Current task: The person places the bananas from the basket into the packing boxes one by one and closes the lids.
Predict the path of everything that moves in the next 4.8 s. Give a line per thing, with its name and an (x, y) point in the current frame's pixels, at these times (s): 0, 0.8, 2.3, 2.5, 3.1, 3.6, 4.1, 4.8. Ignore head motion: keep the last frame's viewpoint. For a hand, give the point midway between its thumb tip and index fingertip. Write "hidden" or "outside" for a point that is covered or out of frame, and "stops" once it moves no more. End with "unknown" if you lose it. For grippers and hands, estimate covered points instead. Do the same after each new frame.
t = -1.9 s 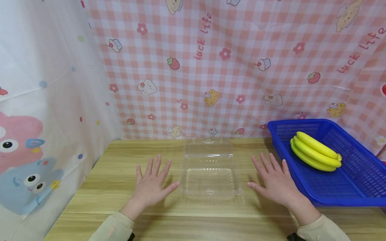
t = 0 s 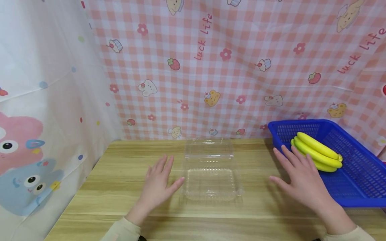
right hand: (266, 161) (278, 155) (297, 143) (298, 141) (307, 133) (311, 123) (309, 122) (304, 126)

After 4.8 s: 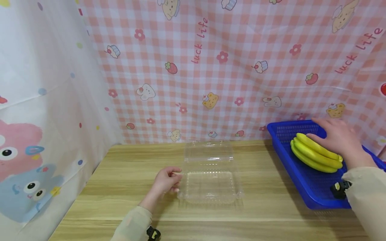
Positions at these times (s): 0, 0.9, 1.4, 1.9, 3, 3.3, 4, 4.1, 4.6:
bunch of yellow bananas: (315, 154) (315, 154) (314, 154) (314, 154) (314, 155) (315, 155) (320, 156) (321, 155) (323, 150)
right hand: (303, 126) (293, 137) (291, 140) (290, 142) (291, 145) (292, 146) (295, 145) (296, 144) (299, 139)

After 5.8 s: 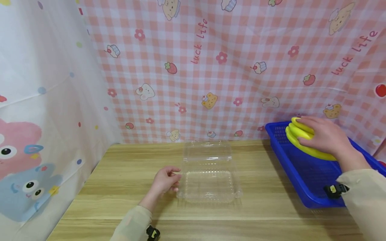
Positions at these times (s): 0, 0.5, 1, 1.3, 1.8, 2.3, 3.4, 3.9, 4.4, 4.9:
bunch of yellow bananas: (312, 140) (296, 138) (278, 139) (268, 142) (253, 149) (236, 156) (212, 173) (209, 178) (209, 180) (209, 181)
right hand: (291, 130) (278, 130) (263, 132) (255, 135) (241, 142) (225, 150) (201, 169) (198, 174) (197, 178) (196, 178)

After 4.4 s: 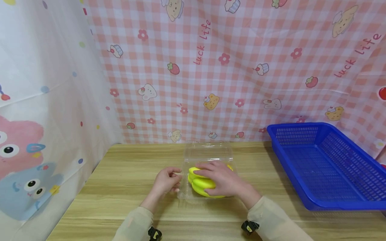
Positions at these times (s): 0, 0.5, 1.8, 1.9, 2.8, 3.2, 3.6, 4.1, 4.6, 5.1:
left hand: (182, 172) (182, 172) (182, 172) (182, 172) (182, 172) (182, 172) (182, 172) (181, 169) (177, 160) (178, 155)
right hand: (198, 179) (197, 179) (205, 176) (206, 174) (219, 167) (224, 164) (228, 160) (233, 156) (236, 151) (237, 149)

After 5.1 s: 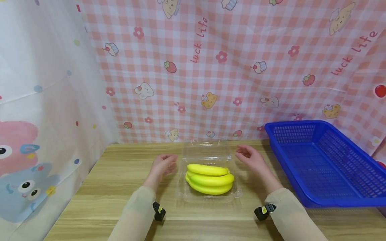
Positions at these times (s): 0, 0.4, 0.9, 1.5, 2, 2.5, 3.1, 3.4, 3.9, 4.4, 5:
left hand: (175, 154) (176, 151) (177, 150) (180, 150) (181, 149) (181, 145) (180, 142) (180, 143) (179, 148) (178, 154) (178, 162)
right hand: (234, 148) (233, 147) (231, 146) (230, 146) (231, 145) (230, 140) (231, 138) (232, 139) (233, 145) (234, 152) (235, 161)

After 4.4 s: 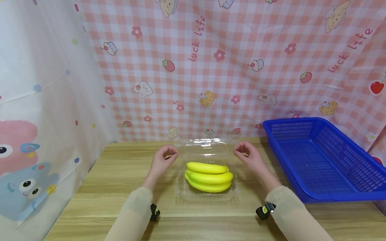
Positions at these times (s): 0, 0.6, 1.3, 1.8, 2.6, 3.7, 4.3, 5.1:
left hand: (177, 152) (177, 160) (177, 167) (177, 169) (177, 172) (174, 179) (177, 180) (178, 183)
right hand: (232, 149) (234, 159) (234, 167) (234, 168) (235, 170) (235, 176) (234, 179) (233, 181)

